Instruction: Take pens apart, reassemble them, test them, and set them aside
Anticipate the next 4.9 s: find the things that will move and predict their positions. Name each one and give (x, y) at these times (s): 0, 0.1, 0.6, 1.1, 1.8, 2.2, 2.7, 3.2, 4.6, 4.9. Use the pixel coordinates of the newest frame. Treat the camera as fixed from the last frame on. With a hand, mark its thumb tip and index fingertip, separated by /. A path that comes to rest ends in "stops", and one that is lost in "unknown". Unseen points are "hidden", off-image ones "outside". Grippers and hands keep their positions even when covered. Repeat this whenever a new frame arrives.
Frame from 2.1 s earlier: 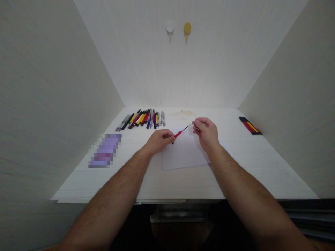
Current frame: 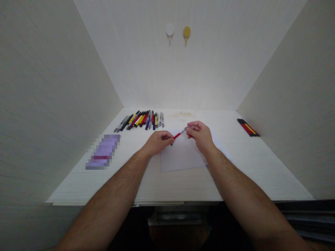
red pen barrel with refill: (176, 136) (176, 136) (177, 136) (177, 136) (167, 132) (168, 132) (168, 132) (172, 133) (176, 135) (176, 136)
black pen grip section: (172, 144) (172, 144) (172, 144) (172, 144) (172, 142) (178, 141) (186, 138) (188, 130) (191, 131) (191, 130)
left hand: (176, 140)/(174, 142) (175, 140)/(174, 142) (175, 141)/(173, 142) (176, 140)/(174, 142) (170, 133)/(170, 134) (170, 133)/(170, 134) (170, 134)/(170, 135) (173, 136)/(172, 137) (175, 138)/(175, 140) (174, 138)/(174, 140)
right hand: (186, 129)/(189, 125) (186, 129)/(188, 126) (186, 129)/(187, 128) (186, 128)/(187, 126) (175, 148)/(171, 141) (181, 139)/(180, 139) (184, 140)/(184, 139) (189, 128)/(189, 126) (183, 130)/(184, 133) (183, 130)/(185, 132)

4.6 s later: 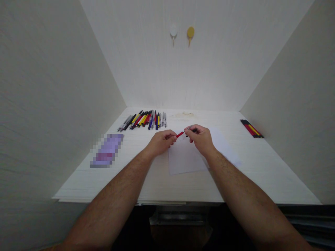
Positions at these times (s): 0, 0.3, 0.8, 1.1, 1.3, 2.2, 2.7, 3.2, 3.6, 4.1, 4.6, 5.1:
black pen grip section: (193, 131) (193, 131) (194, 131) (194, 131) (194, 131) (192, 132) (190, 130) (197, 122) (190, 127) (187, 129) (196, 123) (197, 122)
right hand: (185, 130)/(187, 133) (185, 130)/(187, 133) (186, 130)/(187, 132) (186, 130)/(187, 132) (186, 130)/(187, 132) (184, 131)/(185, 134) (186, 132)/(188, 126) (198, 122)/(199, 121) (191, 127)/(191, 124) (187, 130)/(188, 128) (197, 123)/(198, 121) (201, 120)/(201, 121)

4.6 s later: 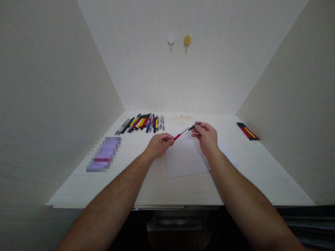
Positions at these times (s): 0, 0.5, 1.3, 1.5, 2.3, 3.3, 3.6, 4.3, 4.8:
black pen grip section: (194, 126) (195, 125) (194, 126) (192, 128) (185, 132) stops
right hand: (195, 126)/(196, 124) (198, 124)/(199, 124) (197, 125)/(198, 124) (195, 126)/(195, 124) (187, 131)/(187, 129) (186, 131)/(191, 134) (186, 130)/(190, 133) (188, 131)/(187, 129) (187, 130)/(190, 134)

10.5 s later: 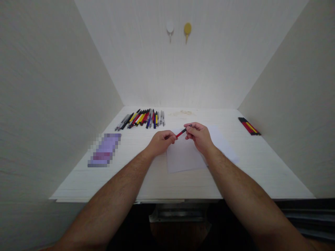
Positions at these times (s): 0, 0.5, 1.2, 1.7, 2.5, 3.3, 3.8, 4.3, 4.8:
red pen barrel with refill: (177, 135) (178, 135) (178, 134) (174, 130) (176, 132) (208, 122) (214, 118) (206, 123) (206, 123)
black pen grip section: (185, 130) (184, 131) (185, 129) (181, 120) (183, 121) (202, 118) (198, 123) (194, 128) (193, 129)
left hand: (176, 138)/(176, 140) (177, 138)/(176, 139) (176, 136)/(176, 138) (174, 134)/(174, 137) (175, 137)/(175, 137) (171, 140)/(172, 135) (170, 143)/(171, 137) stops
right hand: (186, 128)/(185, 126) (186, 127)/(186, 127) (187, 126)/(187, 126) (183, 131)/(184, 126) (181, 135)/(177, 126) (200, 121)/(202, 116) (200, 120)/(200, 121) (195, 127)/(194, 130) (195, 128)/(194, 131)

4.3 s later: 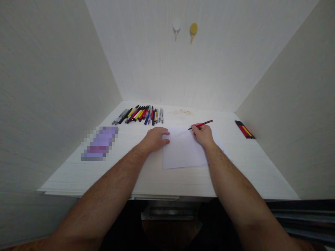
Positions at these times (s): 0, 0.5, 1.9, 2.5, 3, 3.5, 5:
black pen grip section: (192, 128) (191, 129) (193, 129) (192, 128) (193, 130) (192, 128) (198, 124)
right hand: (193, 126)/(192, 130) (194, 127)/(192, 130) (196, 128)/(195, 132) (195, 127)/(193, 131) (196, 127)/(195, 131) (195, 127)/(193, 130) (199, 124)/(198, 121)

